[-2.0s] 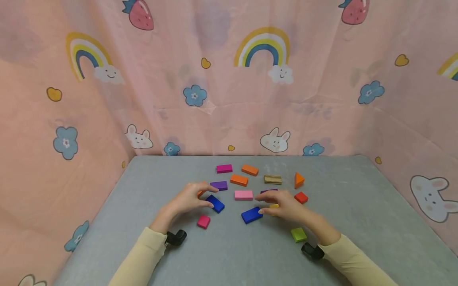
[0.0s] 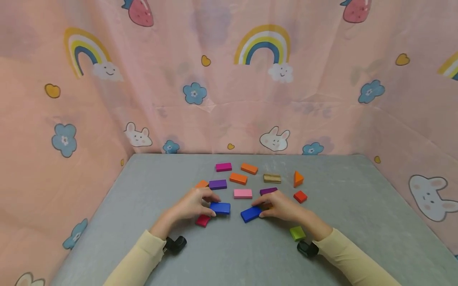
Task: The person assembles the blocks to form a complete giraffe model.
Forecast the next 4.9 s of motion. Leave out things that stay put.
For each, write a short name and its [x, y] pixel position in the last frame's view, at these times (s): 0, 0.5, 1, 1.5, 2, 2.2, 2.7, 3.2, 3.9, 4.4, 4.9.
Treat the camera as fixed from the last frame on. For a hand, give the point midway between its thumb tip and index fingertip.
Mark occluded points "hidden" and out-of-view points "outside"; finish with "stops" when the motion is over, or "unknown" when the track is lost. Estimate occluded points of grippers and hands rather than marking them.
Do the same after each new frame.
blue rectangular block: [220, 208] [227, 218] [229, 222] stops
blue rectangular block: [251, 214] [251, 213] [251, 213] [251, 214] [251, 213] [251, 213] [251, 213] [246, 207] [232, 211] stops
left hand: [225, 207] [232, 217] [234, 221] [235, 223] [234, 220] [232, 217] [231, 228] stops
right hand: [261, 209] [261, 209] [261, 209] [261, 209] [261, 209] [261, 209] [261, 210] [257, 205] [243, 211] stops

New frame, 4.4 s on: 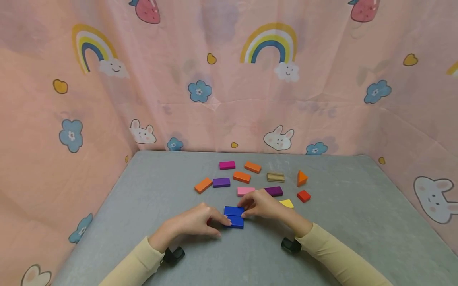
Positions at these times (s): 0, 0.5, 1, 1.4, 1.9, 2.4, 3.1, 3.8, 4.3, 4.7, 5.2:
yellow rectangular block: [287, 203] [287, 203] [287, 203] [287, 203] [282, 206] [283, 206] [267, 209] [257, 219] [255, 222] stops
right hand: [246, 211] [248, 209] [275, 199] [287, 199] [288, 205] [288, 205] [273, 210] [262, 220] [260, 223] stops

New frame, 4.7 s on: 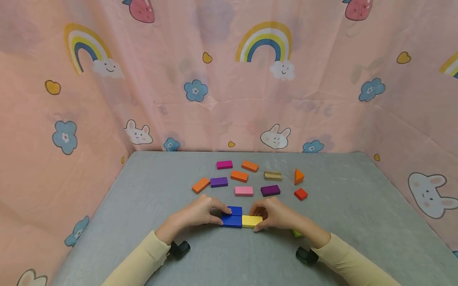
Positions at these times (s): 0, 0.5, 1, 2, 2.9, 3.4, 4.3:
light pink rectangular block: [244, 191] [244, 191] [244, 191] [244, 191] [244, 191] [254, 197] [253, 209]
right hand: [258, 222] [258, 222] [258, 215] [251, 190] [252, 190] [262, 197] [260, 210]

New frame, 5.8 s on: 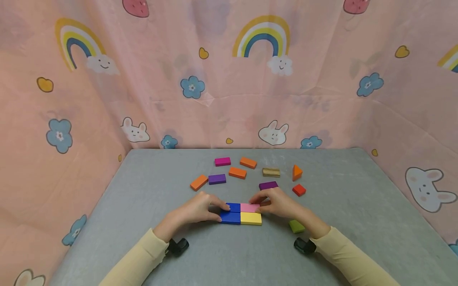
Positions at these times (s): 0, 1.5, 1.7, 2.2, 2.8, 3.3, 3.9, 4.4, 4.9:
dark plum rectangular block: [268, 185] [268, 187] [267, 187] [264, 190] [264, 191] [264, 191] [264, 190] [265, 188] [265, 208]
right hand: [258, 206] [279, 183] [278, 183] [272, 182] [271, 188] [270, 190] [271, 190] [273, 188] [272, 208]

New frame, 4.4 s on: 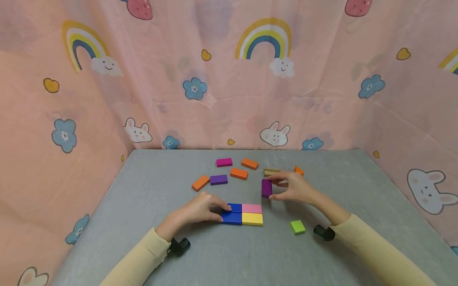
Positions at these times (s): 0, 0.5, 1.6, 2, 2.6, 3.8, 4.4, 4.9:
dark plum rectangular block: [267, 188] [266, 209] [261, 236] stops
right hand: [274, 188] [273, 209] [267, 234] [268, 237] stops

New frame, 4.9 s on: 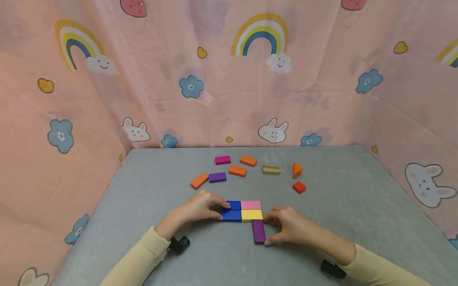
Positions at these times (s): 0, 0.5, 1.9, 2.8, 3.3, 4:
orange rectangular block: [200, 180] [200, 180] [200, 180] [199, 181] [198, 183] [213, 203]
left hand: [234, 212] [233, 212] [212, 180] [208, 180] [207, 181] [223, 203]
right hand: [269, 231] [270, 220] [259, 216] stops

